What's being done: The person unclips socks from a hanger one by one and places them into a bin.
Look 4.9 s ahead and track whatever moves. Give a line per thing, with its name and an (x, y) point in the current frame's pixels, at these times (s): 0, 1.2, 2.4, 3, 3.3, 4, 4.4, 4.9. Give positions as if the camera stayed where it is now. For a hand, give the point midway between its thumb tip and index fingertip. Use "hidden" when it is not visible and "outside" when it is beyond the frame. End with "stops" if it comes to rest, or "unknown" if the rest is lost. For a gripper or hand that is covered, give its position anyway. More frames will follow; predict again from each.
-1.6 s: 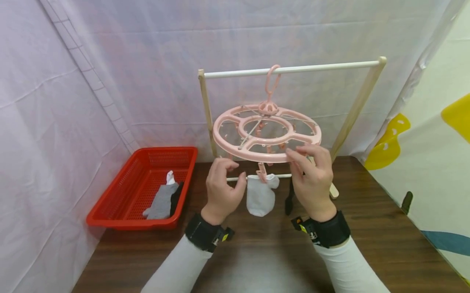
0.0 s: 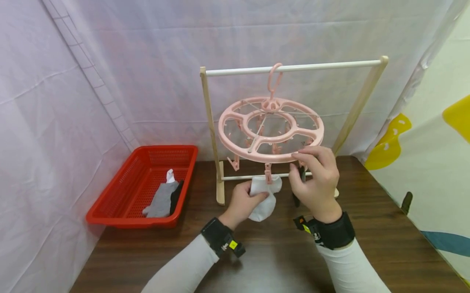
white sock: (264, 198) (263, 199) (263, 200) (262, 200) (255, 201) (232, 201) (208, 185) (174, 172)
left hand: (264, 190) (264, 190) (264, 188) (263, 191) (257, 195) (233, 194) (208, 176) (173, 163)
right hand: (292, 160) (264, 174) stops

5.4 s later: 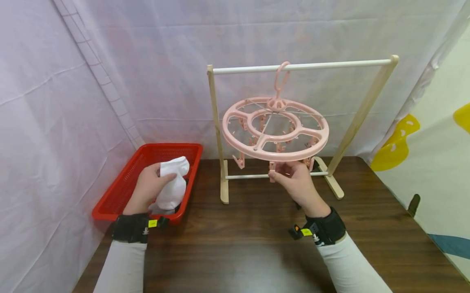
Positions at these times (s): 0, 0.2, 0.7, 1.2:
white sock: (173, 183) (173, 185) (174, 197) (174, 197)
left hand: (172, 170) (171, 170) (184, 169) unknown

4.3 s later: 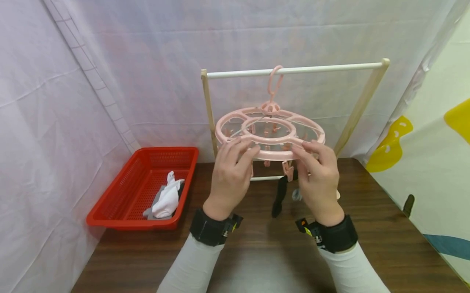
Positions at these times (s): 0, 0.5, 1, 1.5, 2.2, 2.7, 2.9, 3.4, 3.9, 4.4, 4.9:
black sock: (280, 197) (280, 197) (280, 197) (280, 197) (280, 197) (280, 197) (280, 197) (280, 197) (280, 197) (257, 194) (260, 195)
left hand: (253, 153) (254, 153) (248, 151) (238, 149) (246, 151) (245, 151) (244, 150) (239, 153) (245, 170) (261, 184) (264, 187)
right hand: (293, 151) (291, 151) (302, 147) (303, 147) (297, 150) (295, 150) (298, 150) (297, 151) (298, 151) (301, 149) (304, 148)

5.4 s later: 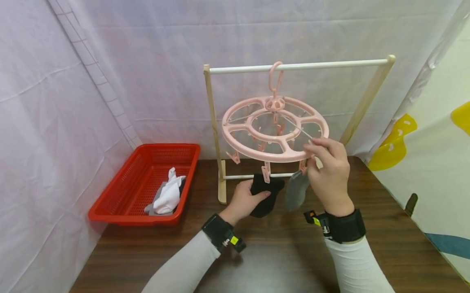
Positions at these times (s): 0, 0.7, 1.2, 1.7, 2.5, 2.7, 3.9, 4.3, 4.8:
black sock: (265, 195) (264, 195) (261, 196) (260, 197) (262, 198) (262, 198) (237, 200) (208, 185) (182, 173)
left hand: (267, 189) (265, 189) (265, 188) (265, 189) (267, 191) (266, 191) (242, 196) (214, 182) (186, 169)
right hand: (305, 149) (295, 159) (270, 181) (263, 175) (262, 170) (262, 170) (267, 167) stops

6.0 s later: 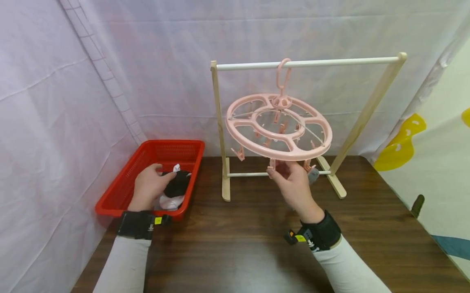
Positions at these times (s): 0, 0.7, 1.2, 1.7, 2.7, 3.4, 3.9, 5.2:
left hand: (168, 169) (202, 150) (252, 148) (263, 149) (252, 146) (242, 143) (244, 143) (265, 172)
right hand: (268, 165) (267, 166) (267, 165) (267, 167) (316, 152) (320, 143) (310, 148) (303, 150)

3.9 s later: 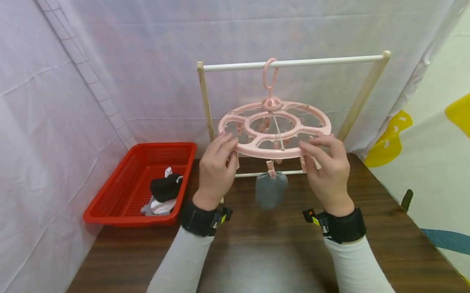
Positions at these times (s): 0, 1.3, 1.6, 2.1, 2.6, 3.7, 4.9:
gray sock: (270, 190) (270, 190) (265, 190) (265, 195) (261, 197) stops
left hand: (234, 144) (256, 173) (265, 186) (263, 193) (261, 195) stops
right hand: (300, 147) (292, 149) (292, 149) (292, 152) (284, 167) (258, 177) (260, 169)

